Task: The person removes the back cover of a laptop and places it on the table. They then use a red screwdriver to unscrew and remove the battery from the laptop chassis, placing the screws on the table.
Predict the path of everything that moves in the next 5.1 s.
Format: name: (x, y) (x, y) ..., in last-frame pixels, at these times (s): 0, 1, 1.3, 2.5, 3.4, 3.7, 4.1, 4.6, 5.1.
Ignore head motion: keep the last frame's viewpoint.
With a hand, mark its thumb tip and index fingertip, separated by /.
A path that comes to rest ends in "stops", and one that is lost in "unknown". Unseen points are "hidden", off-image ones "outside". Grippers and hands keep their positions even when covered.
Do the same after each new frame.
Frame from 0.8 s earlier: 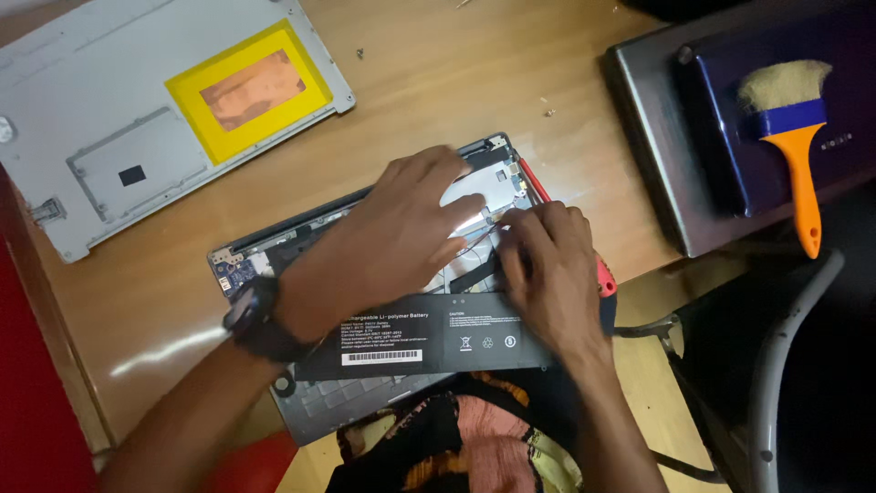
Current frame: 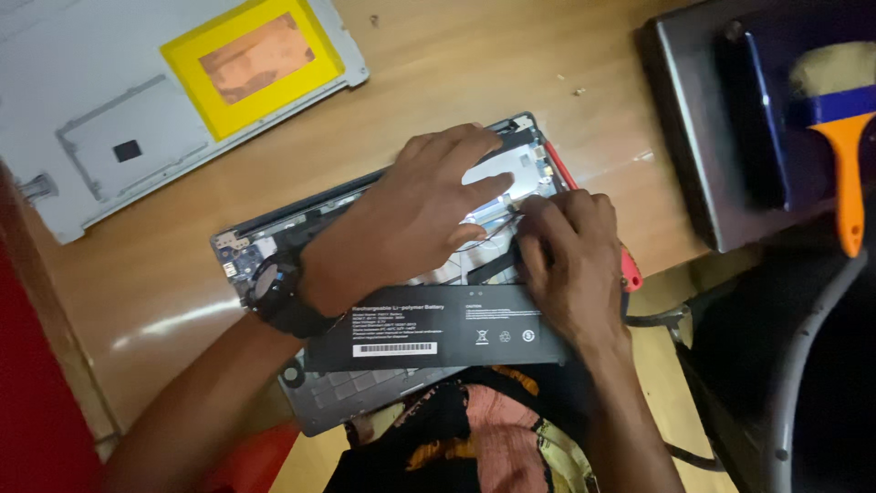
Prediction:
left hand: (476, 241)/(504, 192) (475, 239)/(505, 189) (474, 236)/(503, 190) (473, 231)/(500, 187) (464, 205)/(493, 190) (457, 210)/(493, 191) (460, 228)/(502, 219) (496, 236)/(523, 217) (501, 239)/(531, 226)
right hand: (529, 228)/(523, 218) (529, 227)/(522, 217) (529, 226)/(520, 215) (530, 232)/(519, 217) (523, 244)/(507, 218) (523, 242)/(510, 217) (556, 221)/(550, 207) (546, 223)/(533, 213) (548, 225)/(538, 213)

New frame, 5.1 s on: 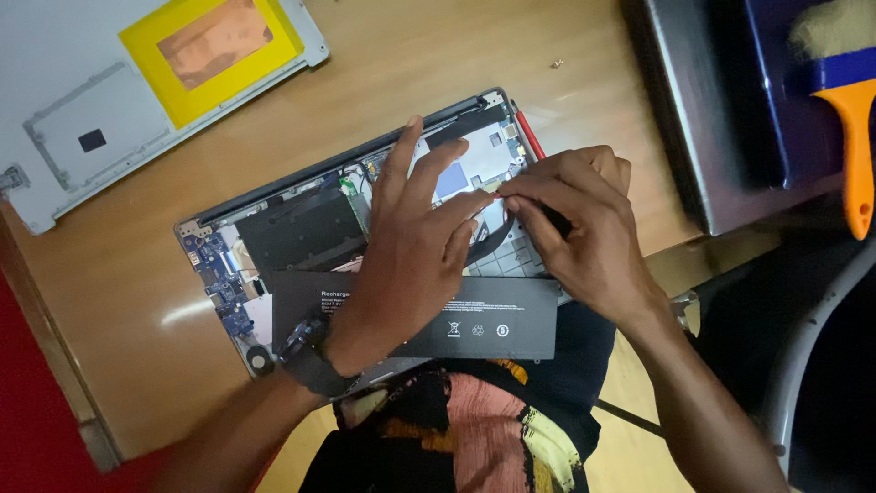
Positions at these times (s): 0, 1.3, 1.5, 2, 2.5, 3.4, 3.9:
black laptop battery with cable: (413, 316) (413, 316) (413, 316) (412, 317) (412, 315) (414, 319) (422, 383)
left hand: (462, 223)/(490, 208) (451, 252)/(492, 205) (453, 254)/(487, 221) (467, 253)/(474, 230) (464, 306)/(461, 273) (392, 386)/(356, 319) (394, 410)/(357, 346)
right hand: (507, 207)/(498, 195) (503, 216)/(499, 195) (502, 211)/(499, 200) (539, 200)/(517, 201) (535, 262)/(522, 254) (470, 384)/(475, 282) (477, 461)/(496, 361)

